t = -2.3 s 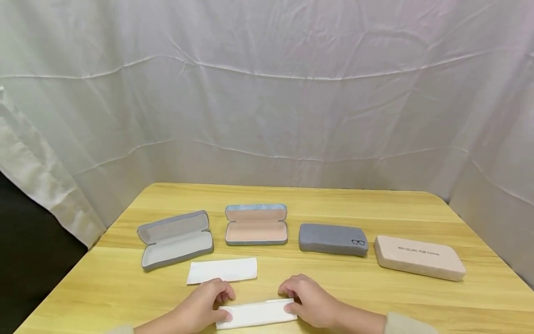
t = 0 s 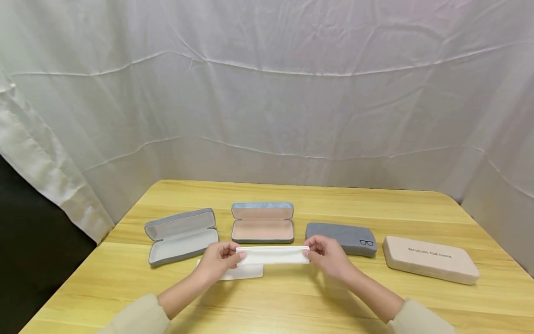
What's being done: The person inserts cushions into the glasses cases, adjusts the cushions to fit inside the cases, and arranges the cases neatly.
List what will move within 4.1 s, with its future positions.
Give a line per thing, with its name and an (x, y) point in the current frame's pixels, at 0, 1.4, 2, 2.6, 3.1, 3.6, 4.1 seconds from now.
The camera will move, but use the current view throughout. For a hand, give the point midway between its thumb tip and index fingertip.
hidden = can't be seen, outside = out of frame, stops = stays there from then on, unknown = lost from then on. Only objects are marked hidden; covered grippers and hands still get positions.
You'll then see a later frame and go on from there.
folded white cloth cushion: (272, 255) (262, 228) stops
left hand: (246, 254) (239, 226) (240, 228) (240, 230) (239, 224) stops
right hand: (304, 251) (290, 224) (288, 225) (289, 225) (293, 222) (297, 209) (291, 201)

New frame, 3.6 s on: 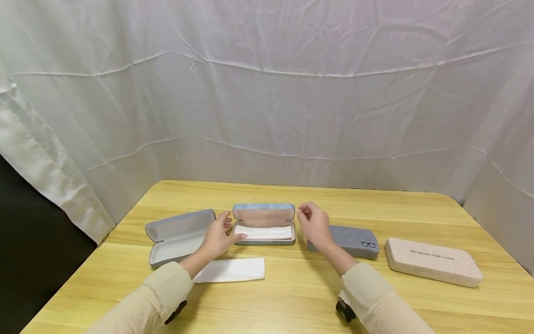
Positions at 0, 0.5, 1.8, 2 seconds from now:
right hand: (299, 211) (292, 202) (279, 205) (279, 205)

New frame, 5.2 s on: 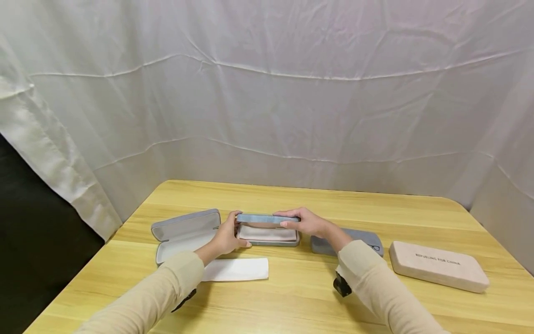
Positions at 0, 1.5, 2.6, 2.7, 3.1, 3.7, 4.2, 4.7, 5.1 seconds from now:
left hand: (248, 226) (250, 227) (248, 227) (247, 227) (245, 225) (238, 246) (228, 259) (224, 266) (221, 271)
right hand: (278, 218) (279, 231) (275, 233) (273, 233) (263, 237) (260, 253) (258, 259) (258, 265) (261, 269)

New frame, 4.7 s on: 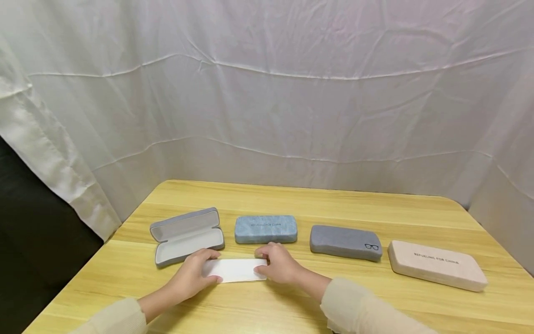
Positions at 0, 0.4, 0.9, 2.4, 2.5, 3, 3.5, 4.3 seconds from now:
folded white cloth cushion: (235, 270) (233, 273) (232, 272) (218, 259) (215, 257) (200, 250) (192, 246) (188, 242)
left hand: (223, 266) (221, 271) (214, 276) (197, 260) (193, 259) (177, 252) (169, 249) (164, 247)
right hand: (257, 265) (260, 268) (261, 266) (251, 253) (248, 251) (234, 244) (226, 237) (220, 233)

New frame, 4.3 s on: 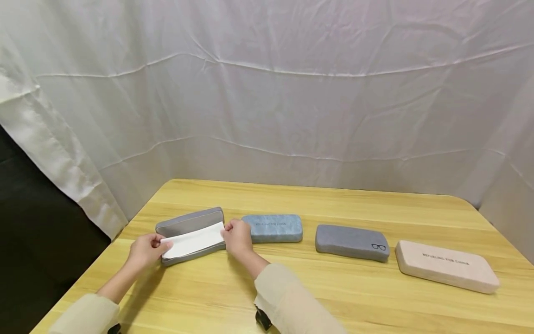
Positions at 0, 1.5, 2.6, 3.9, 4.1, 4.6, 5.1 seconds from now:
folded white cloth cushion: (193, 241) (195, 246) (195, 249) (196, 258) stops
gray glasses case: (192, 234) (192, 234) (193, 241) (194, 246) stops
right hand: (224, 232) (229, 222) (226, 233) (222, 221) (216, 223) (212, 221) (210, 223)

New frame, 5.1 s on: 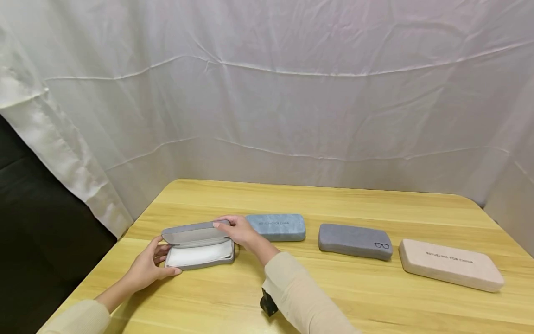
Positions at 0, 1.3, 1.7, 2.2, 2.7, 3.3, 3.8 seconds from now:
right hand: (214, 222) (212, 231) (213, 236) (213, 240) (213, 246) (218, 248) (220, 244)

